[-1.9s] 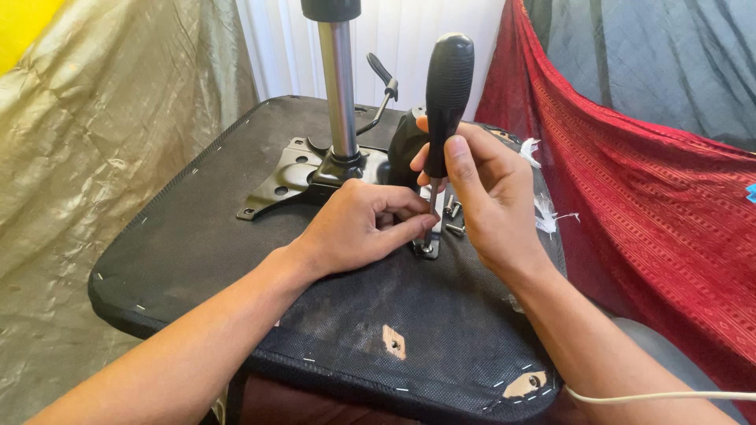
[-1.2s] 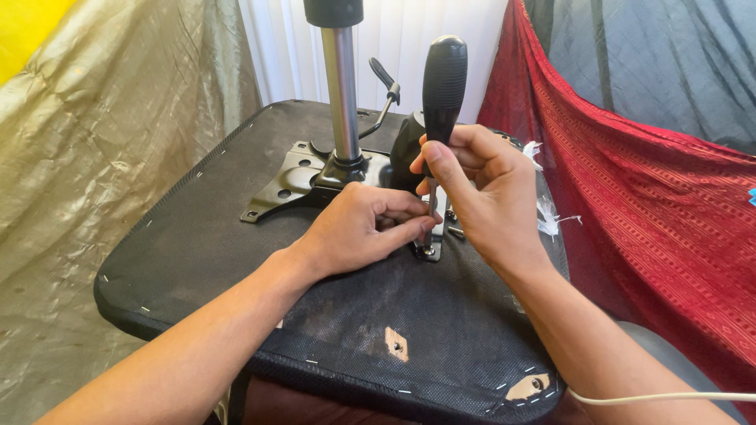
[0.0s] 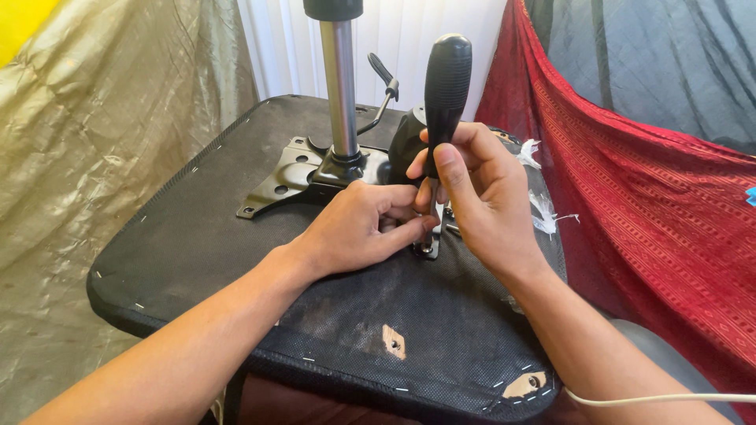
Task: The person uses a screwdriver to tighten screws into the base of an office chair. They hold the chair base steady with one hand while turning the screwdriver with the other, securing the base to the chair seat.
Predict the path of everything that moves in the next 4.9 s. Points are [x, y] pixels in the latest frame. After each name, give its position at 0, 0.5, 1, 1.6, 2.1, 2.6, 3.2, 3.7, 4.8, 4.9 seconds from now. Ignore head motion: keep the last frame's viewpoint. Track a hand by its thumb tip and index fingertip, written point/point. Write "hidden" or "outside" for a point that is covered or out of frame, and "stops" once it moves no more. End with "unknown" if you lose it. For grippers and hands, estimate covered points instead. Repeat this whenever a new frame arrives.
black-handled screwdriver: [443, 118] [436, 117] [469, 118] [453, 120] [451, 121] [439, 115] [452, 118] [448, 118] [429, 125] [430, 125]
left hand: [429, 225]/[420, 226] [425, 226]/[425, 220] [424, 227]/[435, 214] [424, 229]/[430, 222] [424, 231]/[436, 216] [423, 223]/[432, 213] [424, 223]/[434, 221] [423, 219]/[433, 219] [420, 227]/[426, 228] [421, 228]/[426, 227]
right hand: [443, 150]/[427, 143] [420, 149]/[426, 153] [425, 142]/[457, 148] [457, 141]/[428, 136] [447, 145]/[432, 141] [421, 147]/[424, 141] [440, 136]/[437, 151] [482, 107]/[425, 104] [464, 77]/[407, 81] [466, 81]/[408, 81]

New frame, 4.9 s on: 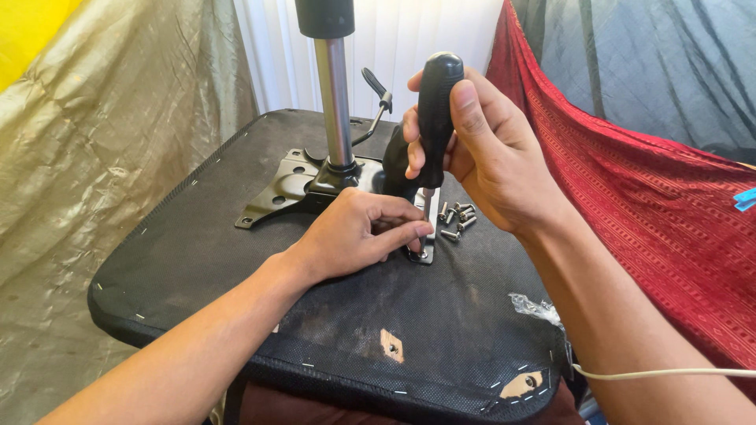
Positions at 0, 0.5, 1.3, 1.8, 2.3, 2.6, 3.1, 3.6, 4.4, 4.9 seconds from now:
left hand: [424, 230]/[429, 230] [424, 231]/[427, 231] [426, 235]/[437, 225] [425, 233]/[437, 226] [422, 232]/[434, 224] [423, 232]/[438, 223] [424, 236]/[431, 230] [424, 233]/[425, 232] [425, 232]/[420, 234] [423, 229]/[415, 235]
right hand: [470, 88]/[413, 89] [430, 100]/[408, 92] [471, 38]/[436, 87] [421, 34]/[429, 95] [466, 11]/[436, 109] [451, 19]/[430, 98] [437, 20]/[426, 105] [430, 29]/[419, 106] [419, 31]/[407, 106] [415, 29]/[407, 102]

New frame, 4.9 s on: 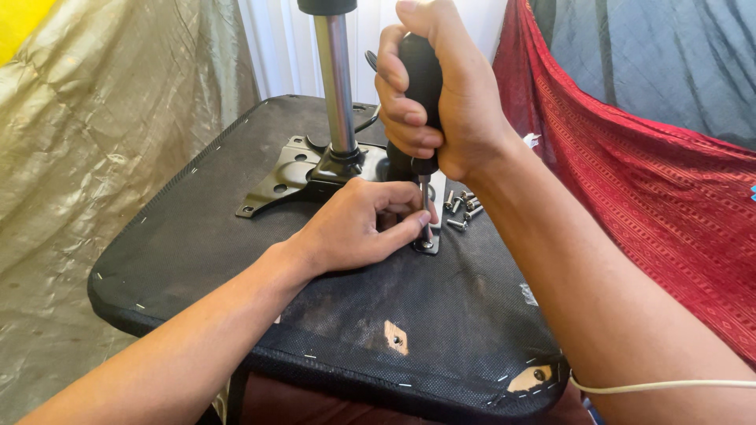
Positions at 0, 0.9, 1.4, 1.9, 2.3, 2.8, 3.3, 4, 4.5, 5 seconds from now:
black-handled screwdriver: [422, 113] [438, 111] [445, 112] [437, 116] [445, 114] [437, 116] [447, 115] [518, 120] [521, 152] [512, 141]
left hand: [425, 220]/[417, 226] [424, 219]/[428, 216] [426, 223]/[429, 217] [428, 225]/[435, 220] [429, 221]/[431, 216] [430, 222]/[431, 222] [428, 225]/[433, 220] [368, 156]/[372, 169] [369, 153]/[305, 131] [371, 156]/[337, 151]
right hand: [415, 3]/[407, 84] outside/[431, 84] outside/[446, 91] [451, 2]/[426, 85] outside/[447, 95] outside/[427, 82] outside/[443, 87] outside/[504, 61] [466, 130]/[502, 141] [468, 138]/[496, 145]

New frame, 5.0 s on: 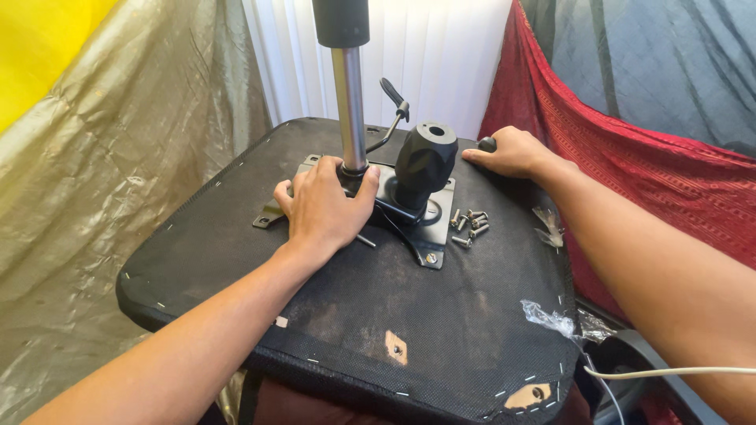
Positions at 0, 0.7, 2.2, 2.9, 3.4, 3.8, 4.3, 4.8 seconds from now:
black-handled screwdriver: [508, 158] [515, 175] [507, 180] [525, 196] [539, 199] [533, 197] [507, 216] [502, 221]
black chair seat: [354, 269] [369, 269] [390, 272] [398, 276] [395, 271] [396, 269] [388, 275] [388, 275]
metal chair base with post and knob: [367, 198] [369, 204] [387, 209] [393, 214] [390, 208] [392, 208] [391, 214] [390, 218]
left hand: [376, 174]/[343, 169] [378, 179]/[352, 173] [387, 189]/[382, 173] [390, 202]/[328, 181] [385, 195]/[341, 176] [390, 196]/[361, 168] [393, 201]/[367, 170] [388, 202]/[364, 174]
right hand: [466, 156]/[493, 162] [477, 171]/[509, 180] [462, 180]/[502, 187] [484, 195]/[518, 199] [498, 203]/[533, 192] [494, 202]/[525, 190] [468, 237]/[469, 237] [470, 244]/[473, 246]

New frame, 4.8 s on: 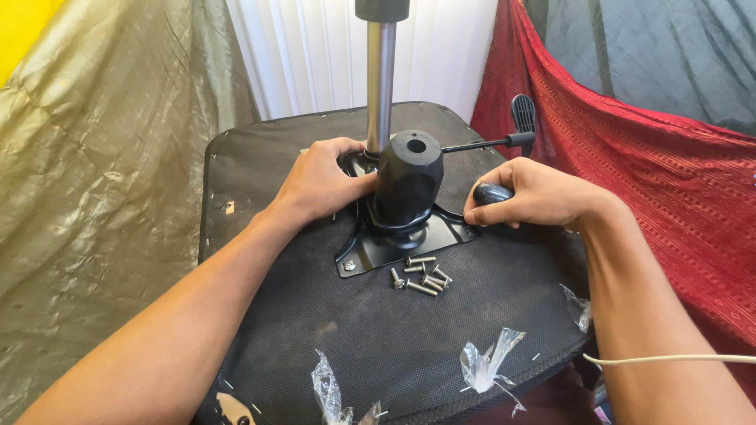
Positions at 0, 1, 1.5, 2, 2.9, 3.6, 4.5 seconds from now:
black-handled screwdriver: [506, 199] [488, 199] [444, 245] [477, 221] [527, 194] [519, 197] [505, 194]
silver screw: [396, 279] [396, 279] [392, 271] [409, 252] [467, 225] [465, 226] [460, 226]
right hand: [470, 222]/[474, 225] [437, 228]/[460, 227] [396, 285]/[392, 269] [423, 260]/[422, 257] [469, 222]/[477, 225] [461, 225]/[473, 222] [459, 229]/[467, 223]

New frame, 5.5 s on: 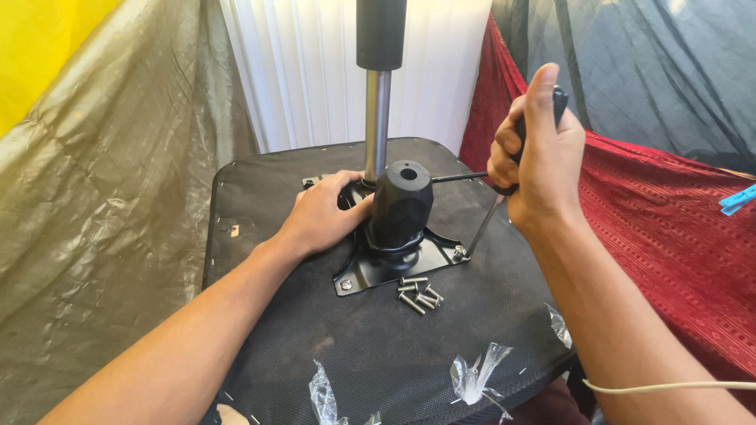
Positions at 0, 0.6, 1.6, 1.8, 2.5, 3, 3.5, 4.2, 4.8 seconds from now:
black-handled screwdriver: [524, 153] [529, 152] [510, 149] [512, 149] [514, 149] [513, 149] [505, 147] [502, 153] [503, 154]
left hand: [378, 200]/[360, 175] [378, 201]/[361, 177] [377, 195]/[363, 166] [364, 166]/[363, 147] [421, 230]/[407, 178] [424, 227]/[410, 179] [411, 132]/[410, 186] [408, 170]/[431, 188] [408, 171]/[432, 188]
right hand: [555, 71]/[520, 124] [586, 66]/[536, 113] [545, 86]/[518, 103] [518, 84]/[516, 103] [556, 72]/[516, 96] [503, 88]/[519, 97] [570, 70]/[499, 101] [523, 74]/[514, 99] [520, 82]/[515, 95]

